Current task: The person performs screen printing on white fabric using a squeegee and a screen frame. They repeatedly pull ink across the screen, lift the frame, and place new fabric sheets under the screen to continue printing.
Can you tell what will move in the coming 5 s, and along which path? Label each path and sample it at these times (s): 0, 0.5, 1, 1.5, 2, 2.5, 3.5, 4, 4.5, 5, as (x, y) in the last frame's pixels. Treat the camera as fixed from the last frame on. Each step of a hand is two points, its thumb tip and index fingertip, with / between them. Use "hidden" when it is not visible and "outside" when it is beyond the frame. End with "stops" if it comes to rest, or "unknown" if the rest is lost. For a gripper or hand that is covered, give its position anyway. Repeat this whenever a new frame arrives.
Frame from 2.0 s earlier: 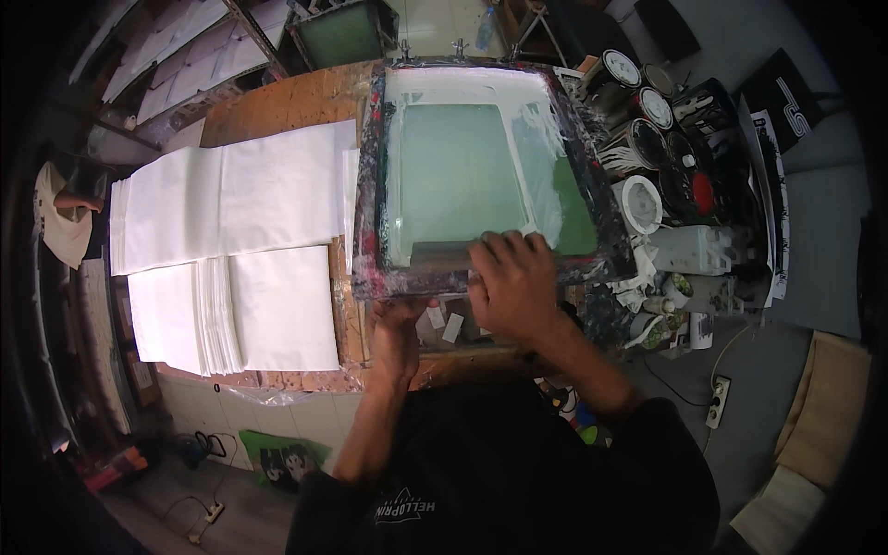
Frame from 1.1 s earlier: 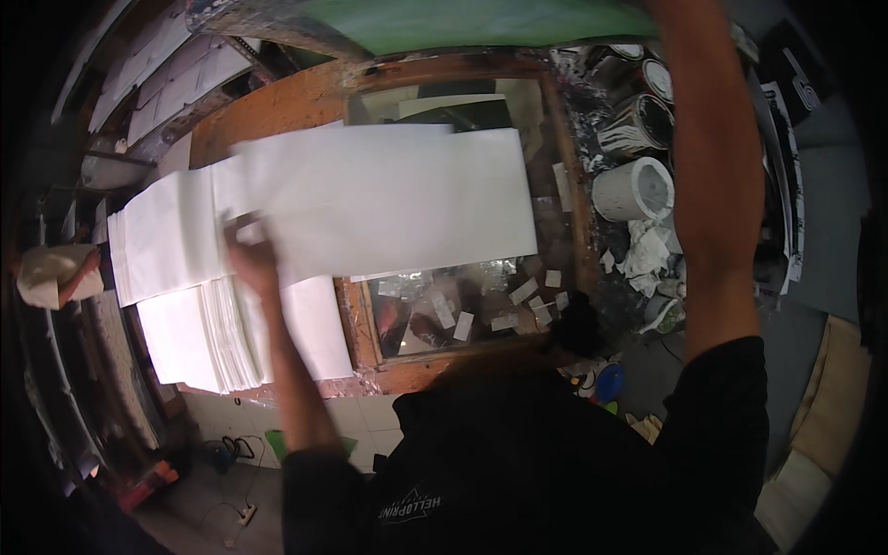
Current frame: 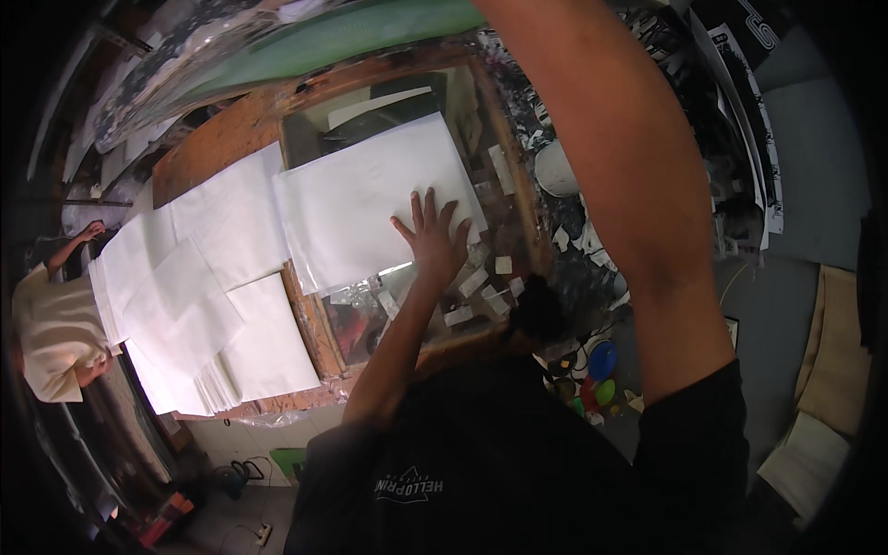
screen printing frame with green mesh: (326, 42) (326, 27) (325, 52) (382, 161) (405, 173) (409, 167) (400, 178) (313, 149) (283, 55) (314, 30)
wooden squeegee: hidden hidden hidden (369, 218) (419, 267) (386, 159) (408, 264) (293, 121) hidden hidden
white fabric sheet: (377, 204) (382, 204) (380, 204) (302, 229) (302, 229) (302, 229) (302, 229) (302, 229) (374, 208) (273, 224)
left hand: (465, 222)/(452, 206) (449, 244)/(433, 213) (452, 240)/(434, 210) (367, 288)/(347, 256) (382, 311)/(392, 297) (381, 313)/(387, 308) (377, 318)/(372, 302) (295, 228)/(292, 222) (322, 228)/(314, 221) (203, 254)/(193, 246)
right hand: outside outside outside (352, 233)/(382, 198) (434, 290)/(410, 268) (397, 173)/(376, 159) (429, 277)/(414, 258) (307, 124)/(356, 108) outside outside

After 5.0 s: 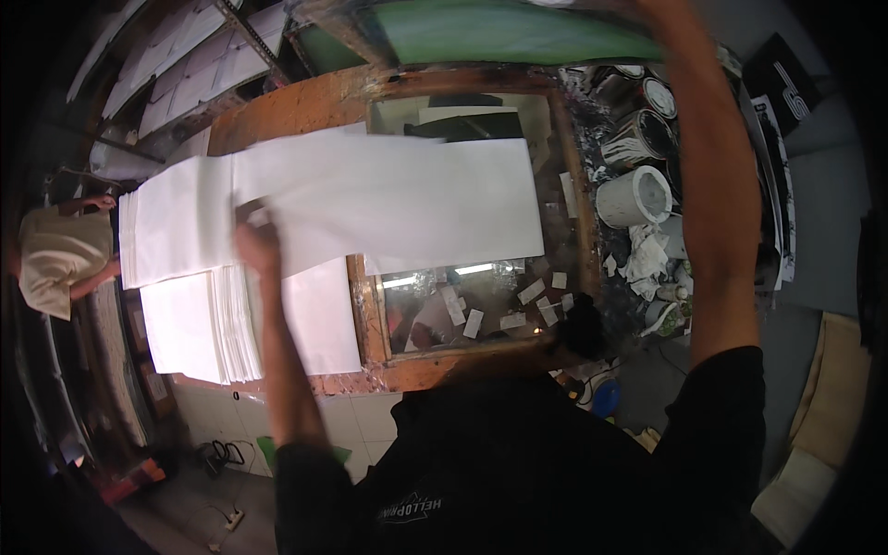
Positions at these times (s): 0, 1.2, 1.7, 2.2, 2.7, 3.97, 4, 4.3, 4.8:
screen printing frame with green mesh: (493, 28) (507, 42) (499, 34) (492, 28) (522, 53) (502, 188) (498, 186) (484, 182) (480, 177)
wooden squeegee: hidden hidden hidden hidden hidden (489, 256) (492, 260) (480, 262) (471, 211)
white fabric sheet: (354, 198) (298, 220) (298, 220) (298, 220) (298, 220) hidden hidden hidden hidden
white fabric sheet: (493, 198) (457, 205) (461, 200) (455, 202) (452, 205) (371, 212) stops
left hand: (260, 215)/(251, 205) (524, 239)/(517, 236) (523, 245)/(511, 222) (506, 254)/(493, 225) (513, 249)/(495, 221) (453, 295)/(441, 273) (450, 299)/(445, 282) (442, 305)/(447, 295) (443, 308)/(445, 304)

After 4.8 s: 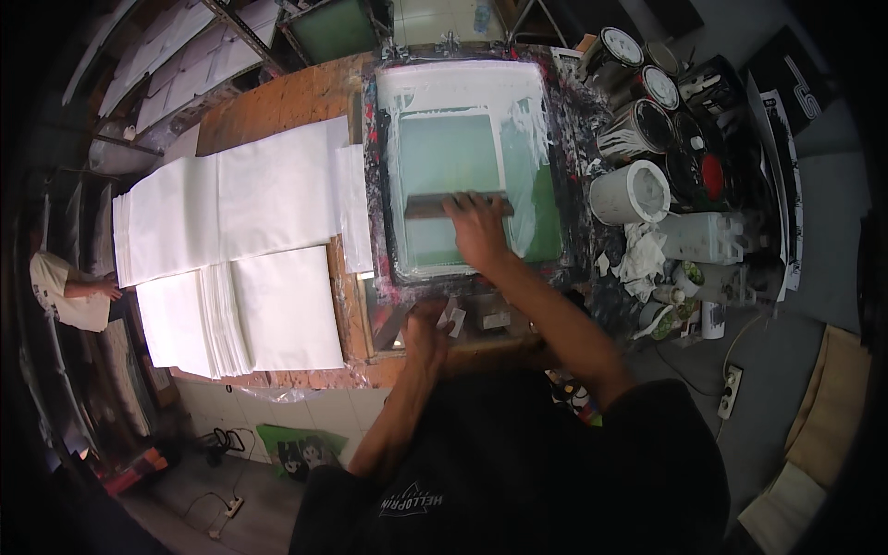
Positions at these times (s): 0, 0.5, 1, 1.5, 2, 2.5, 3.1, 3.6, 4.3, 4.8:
screen printing frame with green mesh: (469, 169) (471, 169) (465, 170) (460, 120) (434, 29) (473, 26) (477, 37) (470, 31) (460, 23) (496, 34)
wooden squeegee: (458, 205) (455, 83) (471, 228) (451, 139) hidden hidden hidden hidden hidden hidden
white fabric sheet: (357, 208) (357, 208) (357, 208) (357, 208) (438, 196) (195, 222) (195, 222) (195, 222) hidden hidden
left hand: (427, 304)/(430, 299) (434, 313)/(428, 305) (431, 312)/(427, 305) (381, 227)/(385, 201) (374, 204)/(373, 196) (314, 202)/(304, 188) (504, 209)/(494, 208) (490, 239)/(478, 209) (500, 244)/(492, 212) (499, 246)/(488, 214)
right hand: (465, 220)/(449, 201) (461, 95)/(443, 79) (494, 230)/(479, 212) (472, 150)/(498, 127) outside outside outside unknown

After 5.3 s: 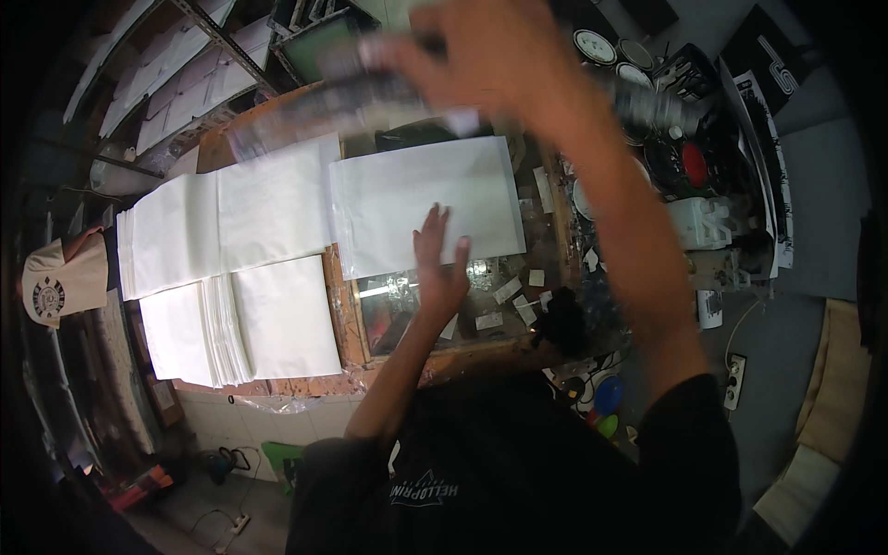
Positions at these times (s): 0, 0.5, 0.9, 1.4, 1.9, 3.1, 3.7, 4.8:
screen printing frame with green mesh: (444, 83) (462, 175) (460, 174) (461, 171) (463, 176) (442, 24) (431, 43) (450, 23)
wooden squeegee: (395, 53) (458, 256) (456, 244) (444, 98) (453, 156) hidden hidden hidden
white fabric sheet: (426, 205) (426, 205) (426, 205) (426, 205) (426, 205) (414, 183) (198, 232) (198, 232)
left hand: (464, 244)/(444, 211) (413, 300)/(421, 290) (410, 305)/(420, 300) (417, 314)/(417, 308) (416, 313)/(415, 306) (346, 202)/(343, 194) (486, 233)/(469, 219) (490, 253)/(480, 220)
right hand: (392, 63)/(448, 63) (475, 277)/(452, 255) (463, 257)/(448, 238) (448, 107)/(434, 100) (470, 166)/(459, 153) outside outside outside

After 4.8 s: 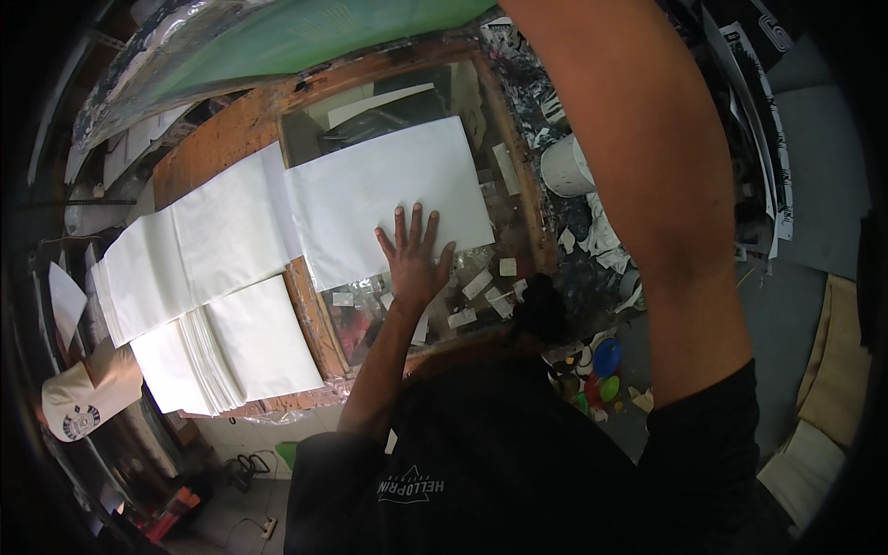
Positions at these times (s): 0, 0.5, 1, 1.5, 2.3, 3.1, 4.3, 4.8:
screen printing frame with green mesh: (305, 35) (304, 62) (308, 78) (403, 172) (405, 168) (408, 169) (280, 43) (279, 79)
wooden squeegee: hidden hidden hidden (415, 260) (381, 133) (406, 249) hidden hidden
white fabric sheet: (390, 203) (350, 214) (308, 228) (308, 228) (308, 228) (308, 228) (285, 242) (159, 278)
right hand: outside outside (214, 24)/(299, 30) (428, 273)/(409, 260) (390, 144)/(372, 135) (430, 263)/(414, 246) outside outside

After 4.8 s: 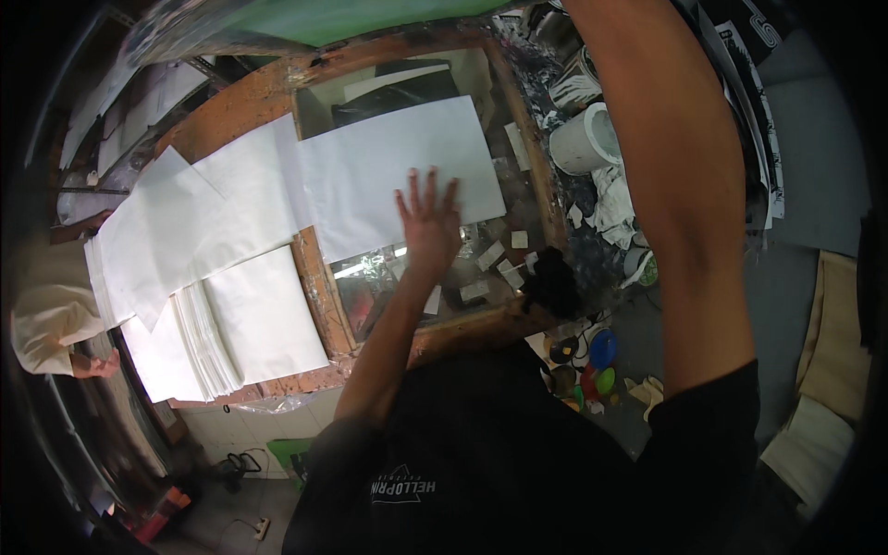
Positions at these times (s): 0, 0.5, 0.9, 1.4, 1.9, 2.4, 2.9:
screen printing frame with green mesh: (347, 17) (401, 79) (433, 120) (425, 147) (424, 142) stops
wooden squeegee: hidden hidden (409, 193) (433, 241) (405, 140) (397, 67) (425, 232)
white fabric sheet: (401, 178) (406, 174) (362, 186) (316, 201) stops
left hand: (447, 209)/(445, 182) (470, 225)/(474, 203) (379, 272)/(372, 237) (396, 286)/(403, 274) (396, 289)/(401, 284) (402, 295)/(400, 289) (394, 293)/(386, 281)

